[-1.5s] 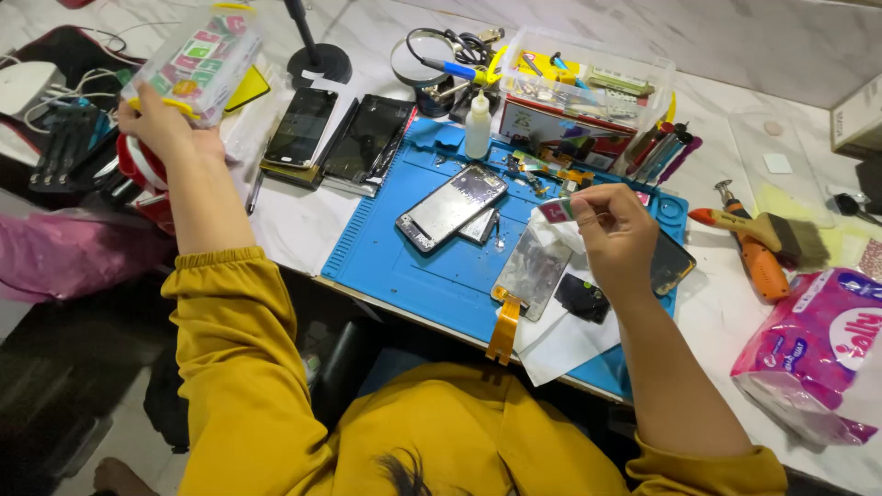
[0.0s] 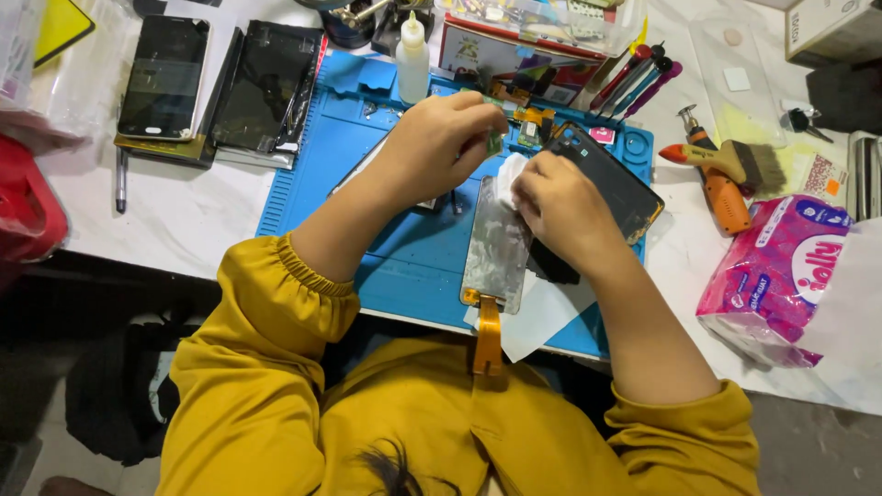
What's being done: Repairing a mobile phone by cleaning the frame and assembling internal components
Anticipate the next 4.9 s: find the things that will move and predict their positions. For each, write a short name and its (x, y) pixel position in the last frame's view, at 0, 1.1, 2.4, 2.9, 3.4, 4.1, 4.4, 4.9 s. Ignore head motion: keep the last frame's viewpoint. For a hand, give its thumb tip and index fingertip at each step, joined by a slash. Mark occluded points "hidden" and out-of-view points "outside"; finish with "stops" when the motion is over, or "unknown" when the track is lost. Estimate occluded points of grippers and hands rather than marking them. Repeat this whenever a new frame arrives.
pink and green wipe sachet: (493, 138) (473, 213) (468, 182) stops
crumpled white tissue: (514, 179) (468, 250) (538, 181) (597, 157) (589, 159) (582, 161) (578, 162) (566, 171)
translucent squeeze bottle: (412, 63) (412, 63) (413, 62) (496, 167) (497, 176) (483, 143) (410, 49) (409, 56)
phone display panel with orange flex cable: (498, 248) (484, 238) (507, 230) stops
left hand: (488, 137)/(496, 131) (497, 194)/(482, 202) (430, 75)/(412, 43) (475, 175)/(523, 189) (509, 172)/(507, 195) (487, 153)/(506, 123) (430, 65)/(411, 45) (423, 78)/(406, 45)
right hand: (520, 201)/(526, 196) (482, 259)/(484, 258) (542, 189)/(540, 189) (603, 171)/(602, 167) (595, 173)/(593, 169) (590, 175)/(587, 171) (589, 175)/(585, 175) (576, 185)/(573, 182)

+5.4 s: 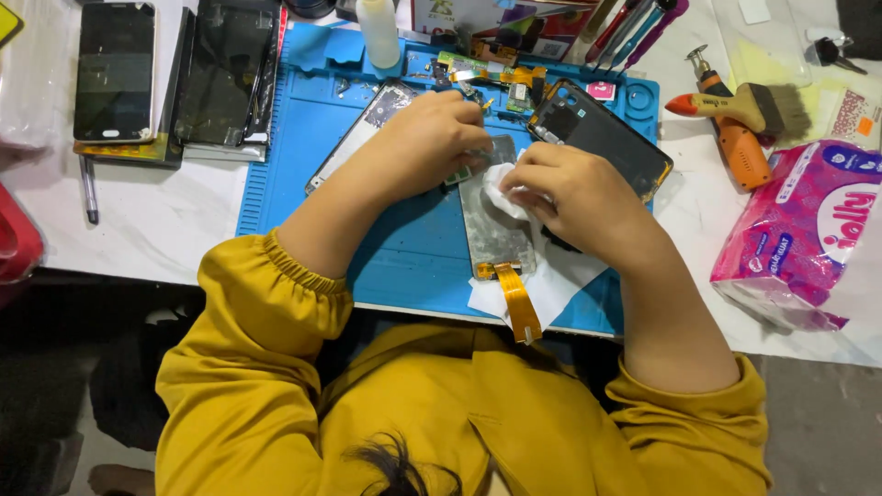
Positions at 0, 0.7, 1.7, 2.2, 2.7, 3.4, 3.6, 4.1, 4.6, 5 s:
pink and green wipe sachet: (456, 172) hidden hidden hidden hidden hidden hidden hidden (437, 150) (457, 141)
crumpled white tissue: (504, 189) (473, 254) (516, 252) (507, 246) (474, 172) (460, 184) (431, 228) (455, 214) (538, 116) (560, 133)
phone display panel with orange flex cable: (495, 209) (491, 200) (485, 205) (484, 203) (486, 214) (484, 215) (476, 205) (479, 211) stops
left hand: (477, 161)/(485, 154) (480, 176)/(473, 176) (457, 171)/(466, 175) (454, 173)/(466, 175) (467, 167)/(464, 177) (465, 165)/(466, 176) (460, 160)/(465, 174) (460, 160)/(468, 177) (453, 186)/(448, 131) (480, 155)/(478, 145)
right hand: (516, 191)/(510, 198) (504, 261)/(507, 261) (550, 252)/(553, 265) (543, 252)/(547, 265) (515, 188)/(506, 183) (497, 205)/(490, 198) (475, 241)/(466, 242) (507, 214)/(495, 216) (543, 158)/(536, 134) (500, 169)/(504, 140)

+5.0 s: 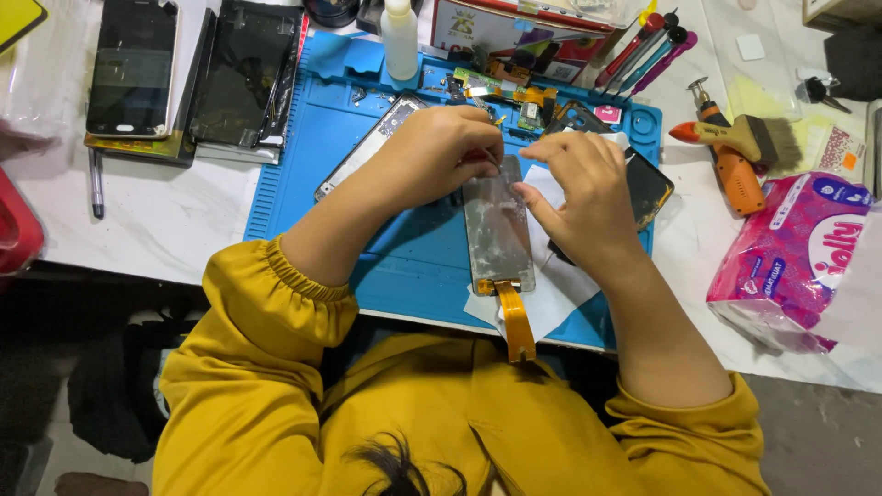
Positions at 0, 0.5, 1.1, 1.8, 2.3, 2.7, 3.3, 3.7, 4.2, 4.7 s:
pink and green wipe sachet: (477, 156) (504, 165) (461, 101) (510, 152) (510, 149) (481, 118) (451, 102) stops
left hand: (494, 171)/(493, 160) (537, 168)/(528, 175) (490, 90)/(483, 99) (527, 161)/(526, 143) (527, 160)/(521, 144) (496, 136)/(500, 98) (543, 178)/(540, 164) (538, 169)/(535, 156) (529, 155)/(529, 149) (530, 151)/(528, 147)
right hand: (514, 185)/(520, 158) (524, 175)/(542, 178) (508, 200)/(516, 204) (547, 152)/(549, 160) (531, 165)/(543, 164) (559, 160)/(570, 170) (542, 165)/(575, 151) (540, 167)/(574, 157) (540, 168)/(555, 149) (537, 170)/(548, 167)

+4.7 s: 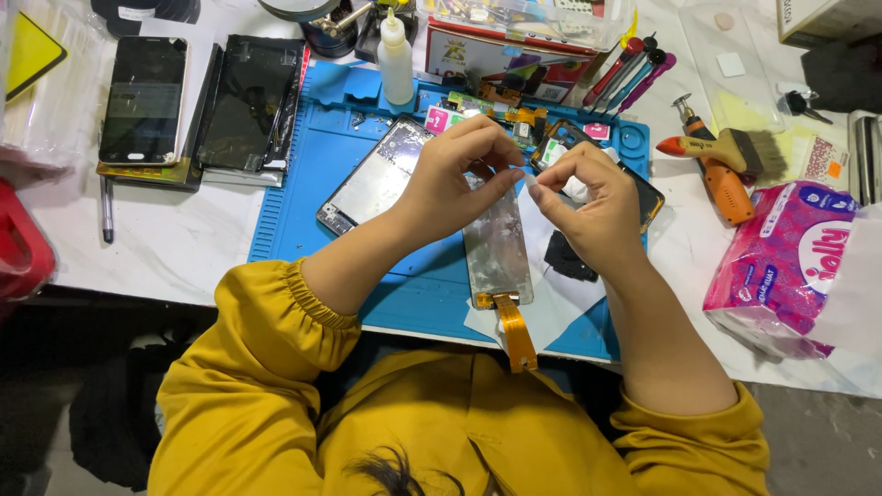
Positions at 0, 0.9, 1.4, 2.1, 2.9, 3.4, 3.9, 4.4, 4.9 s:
small white cleaning wipe: (528, 175) (528, 175) (502, 206) (493, 189) (490, 182) (478, 186) (492, 228) (495, 242) (496, 256)
left hand: (520, 167)/(518, 163) (520, 182)/(502, 170) (480, 197)/(492, 200) (485, 205)/(477, 209) (464, 199)/(462, 205) (462, 194)/(454, 202) (460, 197)/(454, 201) (461, 197)/(453, 203) (461, 190)/(453, 200)
right hand: (528, 185)/(538, 182) (535, 178)/(543, 183) (514, 207)/(513, 201) (518, 211)/(492, 201) (498, 193)/(493, 184) (486, 205)/(478, 201) (513, 242)/(499, 238) (515, 251)/(503, 255) (510, 277)/(500, 272)

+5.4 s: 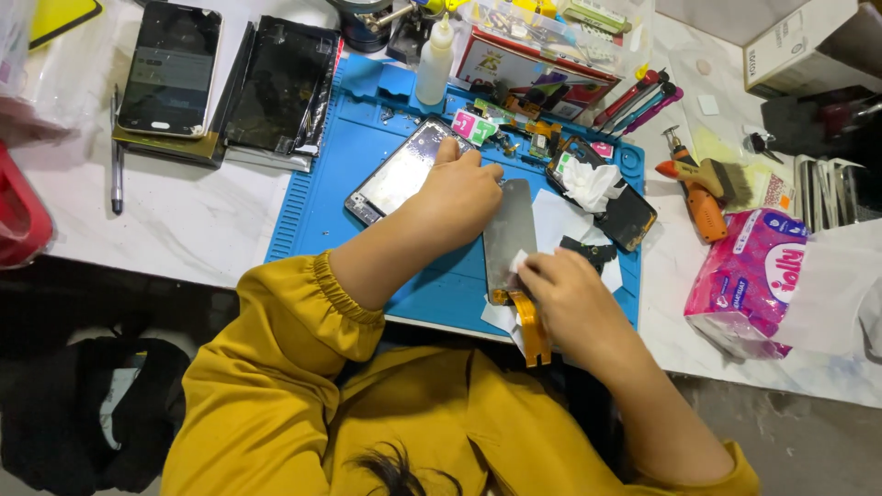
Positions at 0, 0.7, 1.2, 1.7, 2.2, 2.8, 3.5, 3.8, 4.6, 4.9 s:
small white cleaning wipe: (520, 260) (521, 240) (517, 247) (501, 257) (491, 249) (492, 257) (492, 246) (498, 181) (490, 197) (487, 175)
left hand: (480, 196)/(484, 200) (472, 193)/(482, 198) (470, 195)/(482, 199) (480, 192)/(480, 196) (476, 187)/(479, 192) (475, 187)/(479, 190) (471, 187)/(480, 187) (473, 185)/(479, 186) (465, 221)/(463, 236) (463, 221)/(462, 233)
right hand: (538, 282)/(519, 275) (537, 261)/(522, 247) (536, 269)/(519, 254) (516, 278)/(502, 267) (503, 268)/(492, 262) (509, 274)/(492, 266) (506, 267)/(490, 259) (515, 189)/(499, 189) (487, 218)/(485, 212) (493, 194)/(486, 180)

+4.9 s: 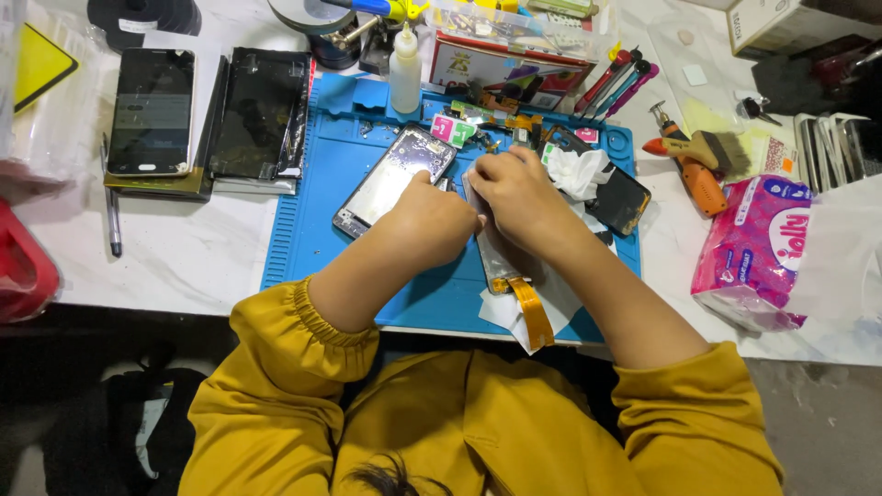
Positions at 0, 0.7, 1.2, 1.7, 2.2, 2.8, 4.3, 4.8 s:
small white cleaning wipe: (470, 176) (484, 195) (477, 175) (471, 168) (508, 244) (504, 181) stops
left hand: (450, 226)/(451, 238) (458, 225)/(453, 241) (450, 226)/(450, 242) (451, 226)/(450, 239) (459, 223)/(469, 226) (459, 206)/(464, 211) (477, 181)/(492, 185) (627, 328)/(643, 337)
right hand: (478, 195)/(470, 181) (498, 213)/(488, 211) (481, 197)/(478, 186) (473, 202)/(472, 174) (526, 265)/(505, 254) (520, 196)/(503, 190) stops

